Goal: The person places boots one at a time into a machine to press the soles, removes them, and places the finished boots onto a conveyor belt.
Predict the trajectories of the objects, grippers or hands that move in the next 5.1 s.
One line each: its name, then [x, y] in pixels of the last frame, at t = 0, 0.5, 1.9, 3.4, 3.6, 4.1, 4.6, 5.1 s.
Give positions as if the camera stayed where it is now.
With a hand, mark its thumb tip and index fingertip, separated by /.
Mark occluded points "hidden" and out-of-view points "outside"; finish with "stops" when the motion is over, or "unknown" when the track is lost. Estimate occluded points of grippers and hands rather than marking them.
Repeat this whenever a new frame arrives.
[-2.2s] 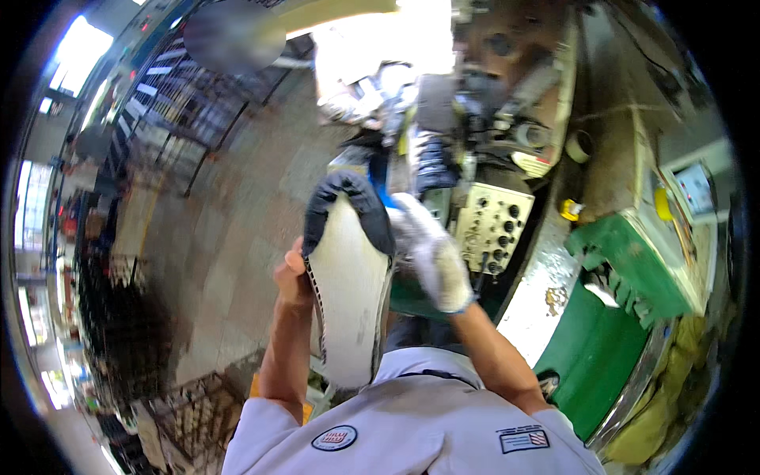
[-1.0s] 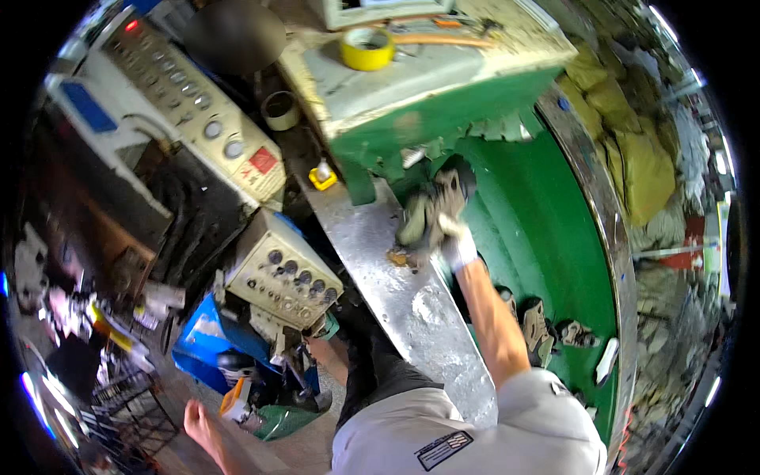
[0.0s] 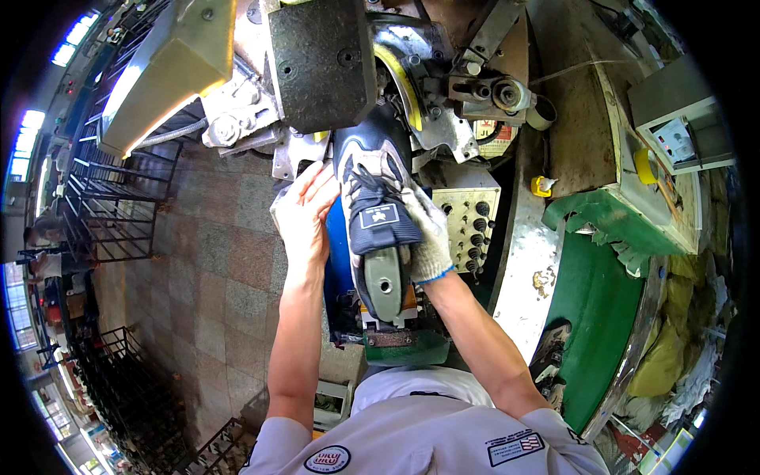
grey and black boot: hidden hidden hidden [371, 271] [349, 320] [482, 339] [562, 373] [568, 379]
grey and black boot: [378, 211] [376, 217] [388, 230] [388, 230] [388, 230] [388, 230] hidden hidden
left hand: [332, 188]/[319, 165] [341, 202]/[367, 203] [377, 297]/[356, 270] [380, 297]/[356, 281] [349, 342]/[333, 320] [433, 348]/[426, 315] [542, 333]/[538, 321] [503, 337]/[501, 328]
right hand: [406, 193]/[395, 177] [407, 194]/[399, 177] [474, 245]/[465, 233] [502, 261]/[492, 244] [495, 260]/[482, 243] [525, 319]/[504, 286] [593, 349]/[582, 345] [584, 237]/[582, 255]

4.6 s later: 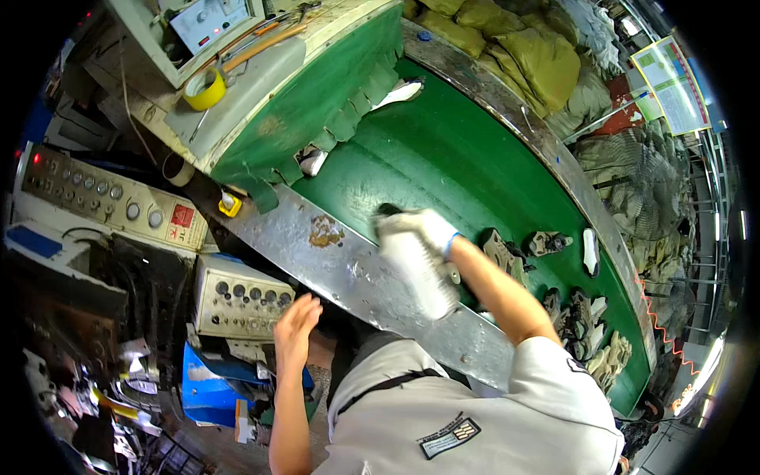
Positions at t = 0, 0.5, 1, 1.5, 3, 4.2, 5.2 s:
grey and black boot: [416, 264] [455, 229] [455, 229] [455, 229] [455, 229] hidden hidden
grey and black boot: hidden hidden hidden hidden hidden [229, 450] [413, 250]
grey and black boot: [312, 160] [310, 164] [269, 301] [197, 407] [185, 400] [168, 447] hidden
grey and black boot: [398, 93] [398, 93] [398, 93] [398, 93] [398, 93] [398, 93] [400, 108]
left hand: [316, 310]/[312, 298] [319, 336]/[314, 330] [226, 344]/[219, 330] [181, 416]/[176, 410] [175, 412]/[179, 400] [254, 472]/outside [190, 428]/[194, 429]
right hand: [392, 225]/[387, 229] [312, 147]/[335, 151] [295, 280]/[277, 290] [194, 385]/[191, 377] [168, 377]/[179, 381] outside/[203, 451] [390, 98]/[396, 105]

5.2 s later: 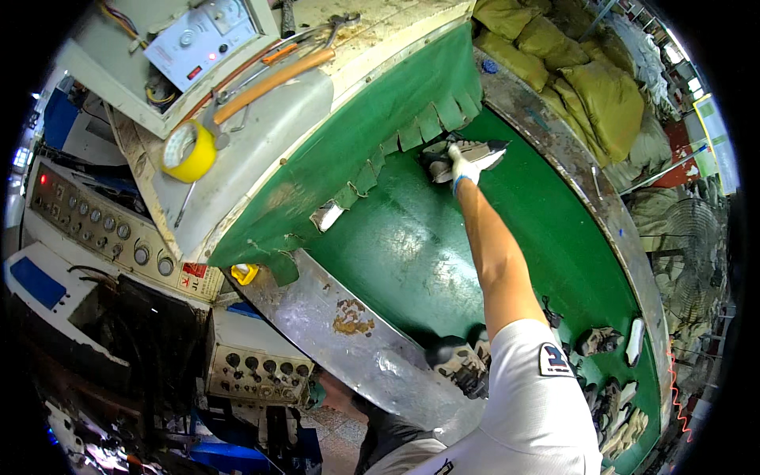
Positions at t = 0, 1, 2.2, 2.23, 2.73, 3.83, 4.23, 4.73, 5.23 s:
grey and black boot: hidden hidden hidden hidden [244, 446] [294, 439] [415, 368] stops
grey and black boot: [463, 159] outside [180, 474] [180, 474] outside outside outside [185, 474] hidden
grey and black boot: [327, 215] [327, 215] [327, 215] [327, 215] [327, 215] [327, 215] [327, 215] [332, 304] outside
left hand: outside [197, 466]/[196, 458] [188, 460]/[196, 452] [189, 460]/[196, 454] [233, 464]/[228, 459] outside outside outside [206, 470]/[205, 454]
right hand: [452, 146]/[458, 153] [211, 465]/[210, 451] [178, 441]/[185, 442] [178, 441]/[184, 442] [195, 431]/[201, 417] [248, 452]/[247, 443] [365, 251]/[388, 236] [351, 283]/[345, 273] [232, 455]/[228, 449]

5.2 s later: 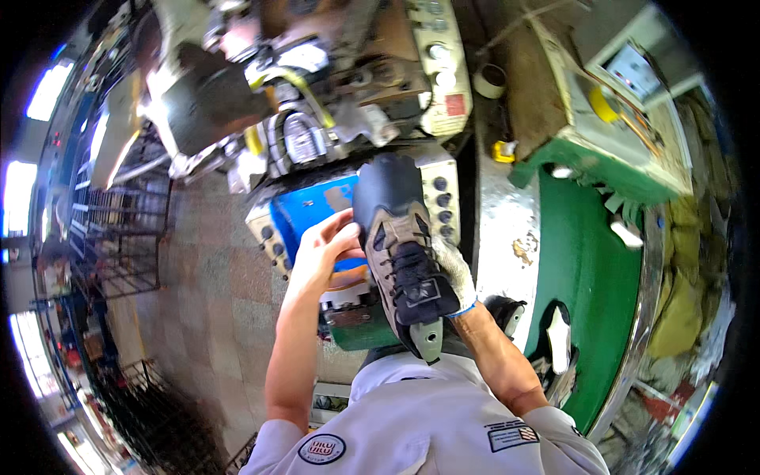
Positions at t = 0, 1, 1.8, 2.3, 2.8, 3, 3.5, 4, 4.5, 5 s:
grey and black boot: [505, 316] [505, 316] [505, 316] [505, 316] [505, 316] [505, 316] [505, 316] [505, 316] [518, 335] [575, 385]
grey and black boot: hidden hidden hidden [325, 275] [324, 279] [284, 304] [484, 311] [568, 352] [568, 352] hidden
grey and black boot: [404, 253] [308, 198] [309, 203] [310, 211] [310, 211] [310, 211] [310, 211] [317, 197] [417, 269] [568, 349]
left hand: [351, 230]/[350, 216] [293, 195]/[320, 199] [299, 198]/[319, 195] [334, 286]/[317, 284] [337, 287]/[326, 288] [300, 318]/[274, 308] [324, 317]/[303, 291] [319, 222]/[302, 206] [403, 311]/[396, 270] [544, 374]/[537, 363]
right hand: [436, 242]/[415, 234] [340, 168]/[328, 172] [342, 169]/[334, 187] [485, 251]/[469, 242] [447, 258]/[442, 249] [437, 281]/[422, 283] [506, 267]/[488, 241] [527, 320]/[555, 305] [535, 332]/[530, 326] [594, 356]/[604, 353]

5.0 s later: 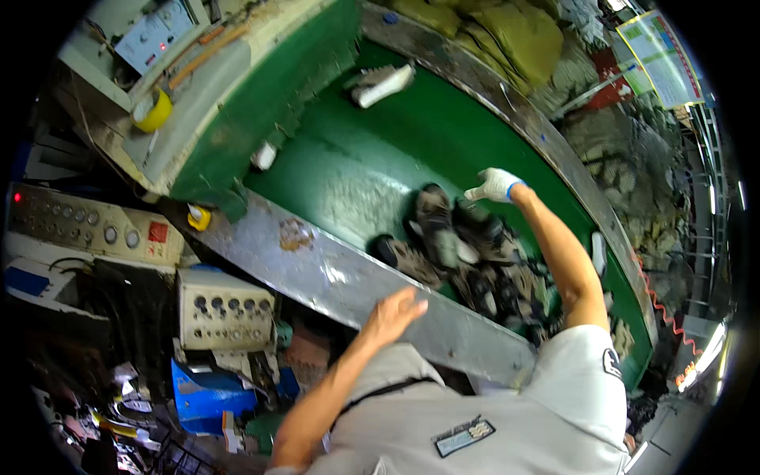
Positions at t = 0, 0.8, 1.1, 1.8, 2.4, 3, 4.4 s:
grey and black boot: [381, 84] [373, 106] [268, 275] [173, 436] [162, 430] [165, 426] [148, 444]
grey and black boot: [264, 156] [264, 156] [264, 156] [264, 156] [264, 156] [264, 156] [299, 176]
left hand: [416, 304]/[407, 295] [304, 345]/[300, 341] [215, 357]/[216, 349] [173, 438]/[164, 433] [165, 431]/[171, 416] [169, 425]/[176, 414] [168, 423]/[159, 437]
right hand: [464, 196]/[477, 172] [350, 99]/[341, 105] [246, 251]/[239, 266] [161, 412]/[158, 404] [151, 403]/[156, 405] [154, 401]/[164, 407] [293, 151]/[296, 153]

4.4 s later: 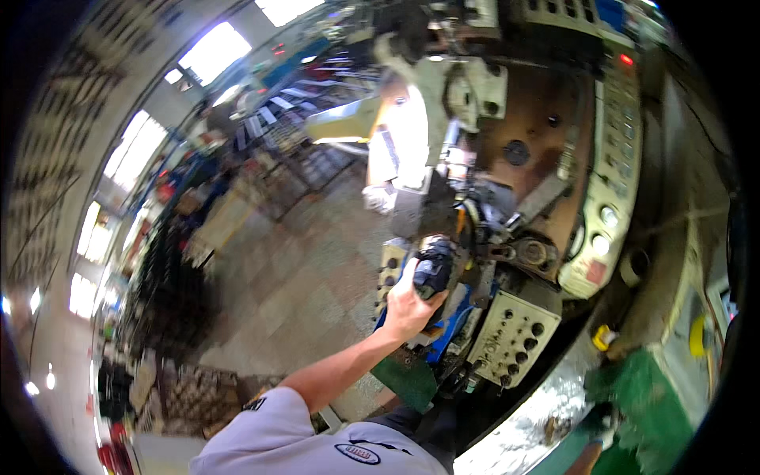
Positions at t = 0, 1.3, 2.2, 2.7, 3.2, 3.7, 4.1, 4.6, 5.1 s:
grey and black boot: [435, 264] [434, 269] hidden hidden hidden hidden [445, 347] [406, 355] [377, 362]
grey and black boot: [597, 422] [459, 359] [424, 279] [431, 272] [427, 275] [427, 279] [420, 281] stops
left hand: [450, 296]/[430, 267] [415, 304]/[418, 280] [419, 250]/[424, 237] [424, 261]/[442, 276] [425, 259]/[441, 276] [426, 269]/[441, 279] [439, 369]/[429, 338] [406, 359]/[399, 344] [362, 324]/[381, 332]
right hand: [619, 421]/[615, 419] [475, 346]/[476, 333] [460, 275]/[461, 266] [464, 273]/[461, 270] [464, 275]/[456, 278] [474, 277]/[465, 281] [538, 388]/[542, 376] [501, 341]/[518, 329] [418, 343]/[399, 327]

